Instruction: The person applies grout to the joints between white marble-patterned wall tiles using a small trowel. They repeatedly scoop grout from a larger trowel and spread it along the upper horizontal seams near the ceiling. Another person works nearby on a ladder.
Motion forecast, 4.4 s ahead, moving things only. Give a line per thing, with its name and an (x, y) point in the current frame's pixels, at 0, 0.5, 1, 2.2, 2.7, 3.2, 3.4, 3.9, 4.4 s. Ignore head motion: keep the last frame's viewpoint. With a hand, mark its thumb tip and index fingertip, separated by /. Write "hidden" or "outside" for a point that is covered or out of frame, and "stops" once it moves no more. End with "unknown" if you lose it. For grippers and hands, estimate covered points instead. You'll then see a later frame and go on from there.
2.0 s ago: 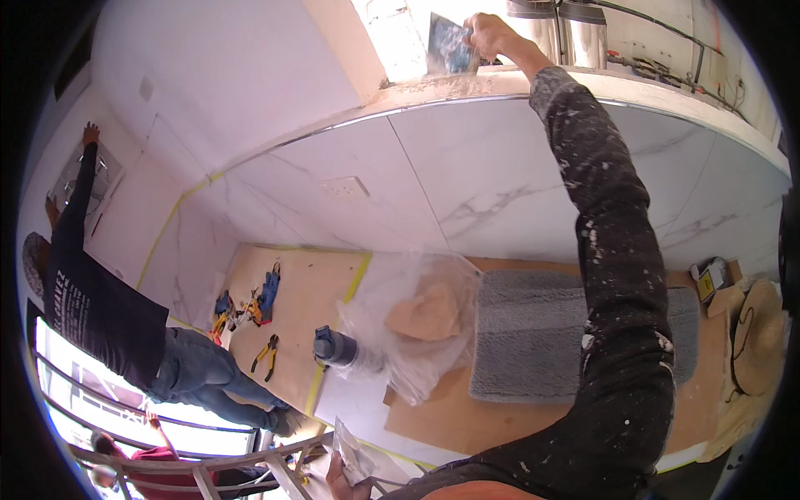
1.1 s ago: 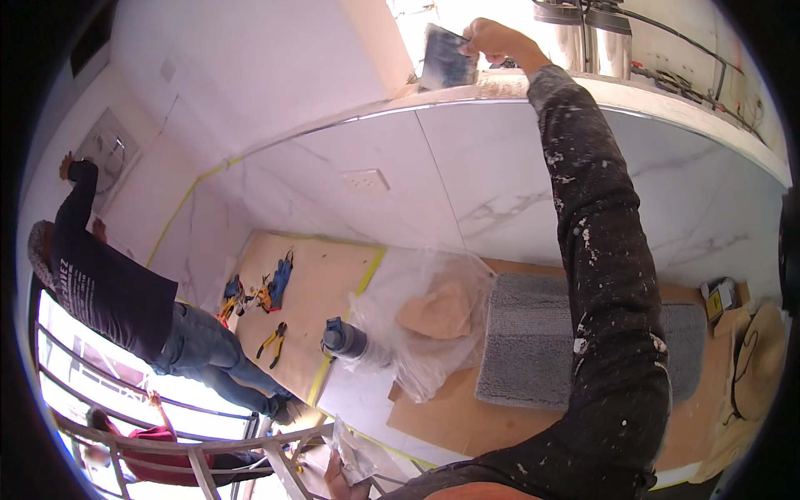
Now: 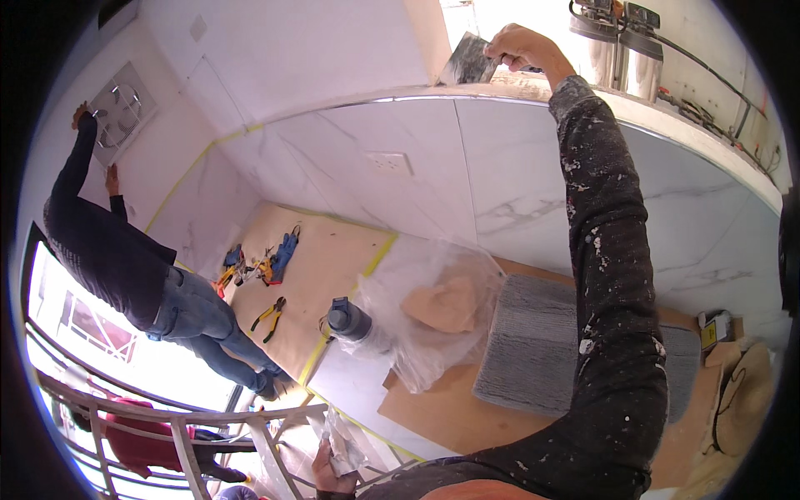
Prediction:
blue-stained steel putty blade: (470, 60) (497, 35) (529, 39) (509, 59) (504, 48) (521, 53) (518, 16) (501, 394) (442, 457)
steel blade loaded with white putty: (342, 444) (344, 446) (344, 444) (344, 446) (345, 447) (345, 445) (345, 443) (338, 456) (357, 484)
left hand: (324, 442)/(335, 429) (330, 443)/(339, 433) (326, 441)/(336, 427) (331, 445)/(338, 433) (339, 450)/(345, 440) (333, 448)/(342, 434) (332, 446)/(341, 434) (326, 457)/(339, 442) (345, 489)/(358, 479)
right hand: (489, 50)/(498, 55) (499, 28)/(509, 35) (537, 39)/(545, 44) (528, 51)/(536, 59) (524, 46)/(536, 57) (538, 39)/(544, 41) (550, 16)/(549, 25) (515, 376)/(500, 367) (455, 450)/(444, 444)

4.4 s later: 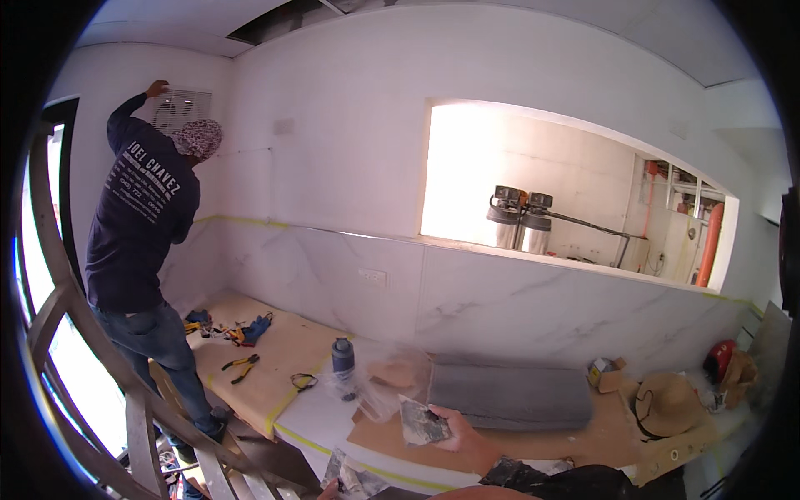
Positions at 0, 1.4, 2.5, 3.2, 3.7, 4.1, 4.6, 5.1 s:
blue-stained steel putty blade: (424, 422) (538, 389) (503, 252) (480, 240) (483, 250) (479, 239) stops
steel blade loaded with white putty: (346, 475) (462, 338) (393, 362) (393, 375) (395, 383) (387, 379) (388, 393) (397, 384)
left hand: (336, 481)/(346, 474) (453, 350)/(445, 331) (389, 364)/(396, 359) (389, 375)/(394, 377) (391, 384)/(396, 387) (382, 376)/(391, 382) (382, 392)/(388, 396) (389, 384)/(397, 389)
right hand: (433, 408)/(423, 411) (546, 397)/(540, 393) (509, 253)/(515, 254) (486, 239)/(487, 237) (487, 246)/(488, 243) (483, 241)/(488, 238) (479, 243)/(480, 239) (482, 237)/(481, 235)

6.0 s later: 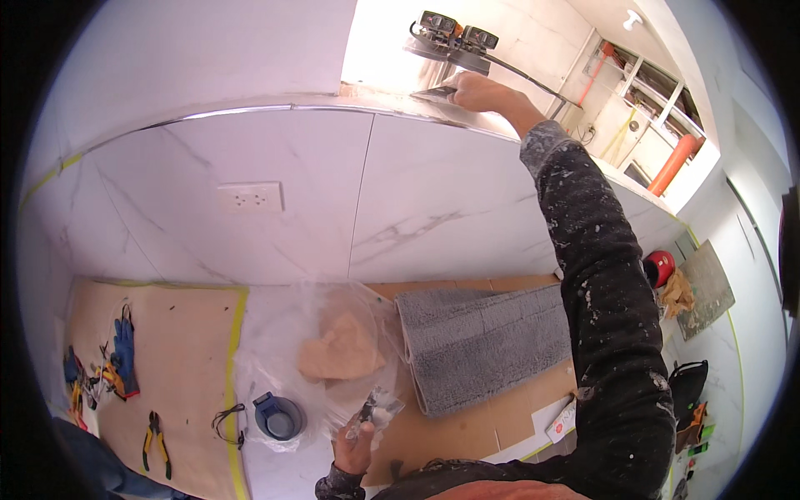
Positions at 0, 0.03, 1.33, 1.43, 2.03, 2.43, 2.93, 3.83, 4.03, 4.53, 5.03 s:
blue-stained steel putty blade: (436, 91) (435, 92) (423, 78) (415, 80) (424, 80) (433, 77) (452, 109) (417, 74) (408, 92) (437, 386) (497, 426)
steel blade loaded with white putty: (374, 410) (374, 411) (384, 404) (383, 403) (386, 404) (383, 404) (384, 406) (386, 405) (386, 406) (395, 376) (388, 400)
left hand: (366, 425)/(375, 413) (367, 425)/(374, 414) (376, 419)/(374, 402) (375, 419)/(374, 403) (378, 419)/(378, 407) (375, 418)/(376, 404) (378, 421)/(380, 406) (376, 420)/(380, 413) (375, 419)/(374, 409) (385, 393)/(405, 362) (391, 421)/(387, 395)
right hand: (454, 97)/(451, 89) (452, 99)/(449, 91) (441, 81)/(440, 73) (433, 85)/(435, 79) (440, 82)/(437, 75) (445, 80)/(437, 75) (465, 103)/(446, 94) (437, 79)/(431, 76) (430, 99)/(422, 95) (483, 402)/(445, 399) (529, 408)/(503, 399)

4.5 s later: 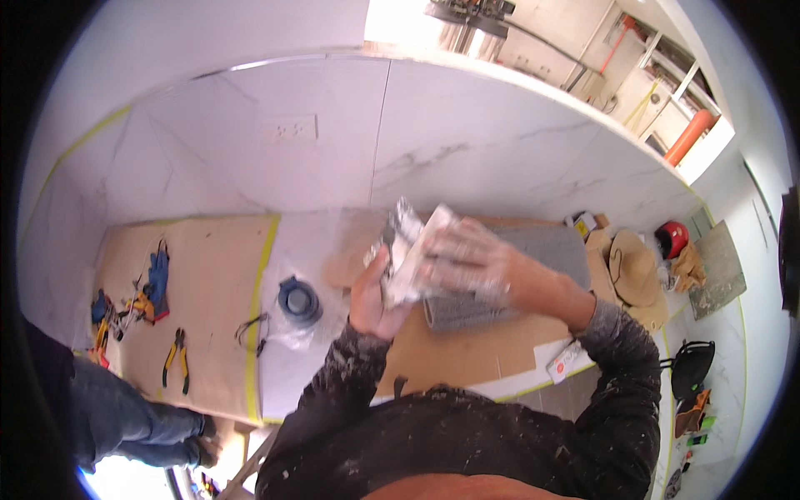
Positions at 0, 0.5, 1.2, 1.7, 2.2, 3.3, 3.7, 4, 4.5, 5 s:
blue-stained steel putty blade: (431, 250) (475, 272) (413, 29) (402, 44) (407, 37) (427, 82) (445, 222) (483, 257) (483, 79) (397, 33)
steel blade loaded with white putty: (400, 247) (390, 247) (395, 300) (373, 314) (375, 319) (397, 308) (398, 252) (379, 221) (400, 256) (391, 304)
left hand: (390, 258)/(409, 240) (392, 272)/(389, 237) (392, 310)/(398, 291) (374, 319)/(379, 302) (376, 318)/(380, 301) (389, 318)/(391, 302) (366, 253)/(388, 231) (377, 245)/(370, 211) (398, 271)/(404, 247) (391, 313)/(394, 293)
right hand: (471, 272)/(436, 259) (500, 254)/(480, 248) (423, 32)/(425, 23) (417, 47)/(420, 43) (428, 38)/(424, 34) (442, 74)/(428, 74) (477, 245)/(443, 228) (508, 227)/(487, 227) (494, 95)/(503, 72) (413, 35)/(415, 36)

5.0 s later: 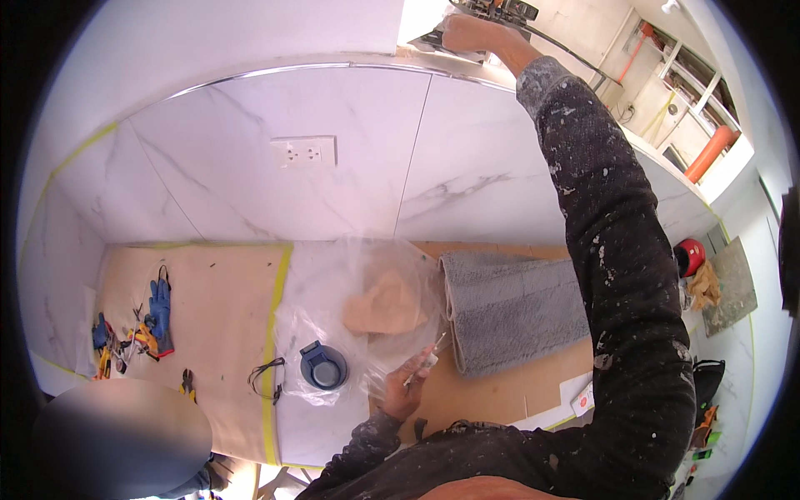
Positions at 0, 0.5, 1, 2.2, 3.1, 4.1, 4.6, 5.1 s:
blue-stained steel putty blade: (431, 39) (479, 49) (432, 54) (539, 305) (416, 43) (421, 54) (415, 48) (407, 46)
steel blade loaded with white putty: (425, 360) (430, 364) (432, 367) (432, 303) (416, 347) (423, 349) (413, 352) (413, 357)
left hand: (425, 370)/(429, 348) (431, 371)/(434, 350) (430, 375)/(434, 355) (422, 323)/(428, 309) (416, 357)/(419, 336) (421, 357)/(426, 337) (413, 360)/(415, 339) (415, 362)/(417, 342)
right hand: (451, 43)/(452, 44) (497, 55)/(481, 41) (449, 56)/(451, 51) (554, 305)/(552, 250) (423, 37)/(427, 38) (433, 51)/(427, 50) (433, 51)/(430, 51) (420, 47)/(420, 47)

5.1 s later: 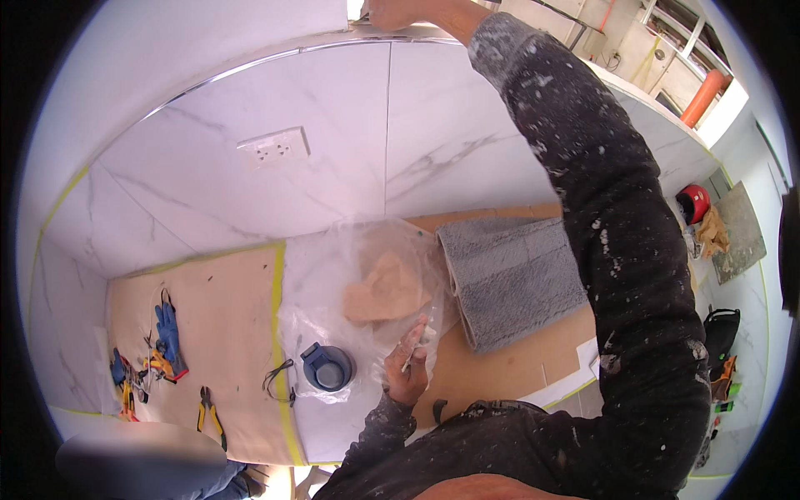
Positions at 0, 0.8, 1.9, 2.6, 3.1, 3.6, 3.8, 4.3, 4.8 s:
blue-stained steel putty blade: (361, 19) (366, 23) outside (374, 13) (396, 3) outside (368, 16) (416, 1) (466, 9)
steel blade loaded with white putty: (419, 343) (421, 342) (435, 345) (420, 349) (426, 343) (428, 342) (423, 349) (427, 339) (429, 343)
left hand: (422, 348)/(421, 326) (423, 347)/(423, 326) (436, 354)/(439, 332) (423, 354)/(425, 332) (425, 352)/(427, 329) stops
right hand: (375, 17)/(377, 17) (378, 22)/(378, 25) outside (396, 13)/(389, 11) (406, 1)/(404, 3) (411, 3)/(406, 5) (386, 11)/(381, 10) outside (477, 11)/(463, 8)

